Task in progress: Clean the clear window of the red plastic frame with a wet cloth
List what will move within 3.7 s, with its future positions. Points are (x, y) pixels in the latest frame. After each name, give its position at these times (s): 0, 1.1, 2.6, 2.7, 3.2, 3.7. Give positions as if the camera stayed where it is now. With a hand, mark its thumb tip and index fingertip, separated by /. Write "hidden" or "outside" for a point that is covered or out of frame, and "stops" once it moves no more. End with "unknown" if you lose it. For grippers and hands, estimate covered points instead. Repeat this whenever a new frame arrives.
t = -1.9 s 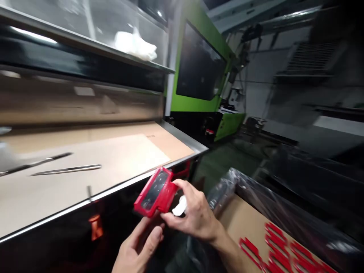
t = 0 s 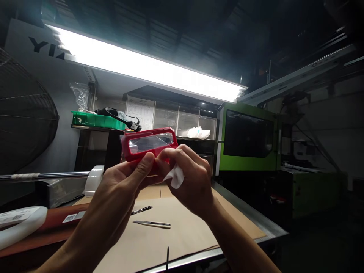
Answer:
red plastic frame with clear window: (150, 146) (138, 144) (163, 110) (163, 109) (159, 107) (153, 110)
white cloth: (176, 177) (189, 155) (170, 159) (171, 159) (172, 162) (169, 165)
left hand: (158, 157)/(163, 157) (139, 152)/(146, 154) (164, 118)/(179, 120) (165, 117)/(180, 120) (169, 113)/(171, 105) (156, 116)/(164, 115)
right hand: (162, 160)/(158, 162) (170, 125)/(168, 133) (167, 120)/(162, 125) (167, 121)/(163, 125) (168, 121)/(175, 135) (169, 119)/(171, 137)

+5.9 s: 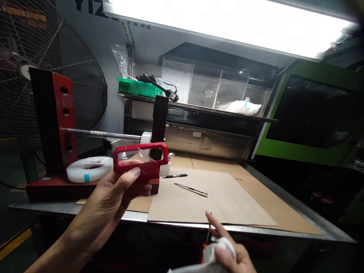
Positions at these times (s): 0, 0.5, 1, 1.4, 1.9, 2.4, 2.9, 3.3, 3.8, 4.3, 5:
red plastic frame with clear window: (140, 161) (155, 132) (130, 153) (131, 155) (132, 153) (167, 95) hidden hidden hidden hidden hidden
white cloth: hidden (202, 187) (170, 157) (170, 157) (169, 157) (215, 122) hidden hidden hidden hidden hidden
left hand: (142, 168)/(145, 163) (157, 136)/(158, 136) (132, 159)/(129, 156) (132, 159)/(132, 156) (133, 158)/(133, 155) (172, 101)/(174, 103) unknown

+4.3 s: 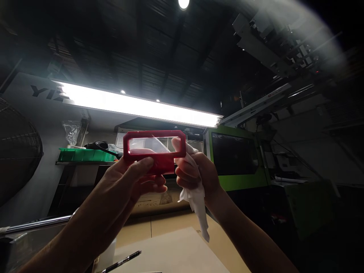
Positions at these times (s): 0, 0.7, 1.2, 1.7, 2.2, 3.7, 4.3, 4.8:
red plastic frame with clear window: (154, 150) (153, 152) (148, 153) (150, 156) (144, 155) (143, 157) (152, 169) (150, 175)
white cloth: (195, 190) (188, 191) (185, 189) (180, 201) (188, 167) (191, 158) (193, 236) (163, 208)
left hand: (157, 157)/(159, 157) (155, 159)/(159, 158) (154, 156)/(157, 157) (153, 161)/(157, 160) (147, 160)/(152, 162) (144, 161)/(150, 160) (150, 173)/(141, 167) (151, 183)/(145, 178)
right hand: (186, 162)/(182, 157) (182, 162)/(175, 159) (187, 160)/(185, 154) (182, 163)/(175, 154) (186, 158)/(177, 147) (186, 162)/(172, 160) (187, 225)/(175, 226) (166, 213)/(162, 216)

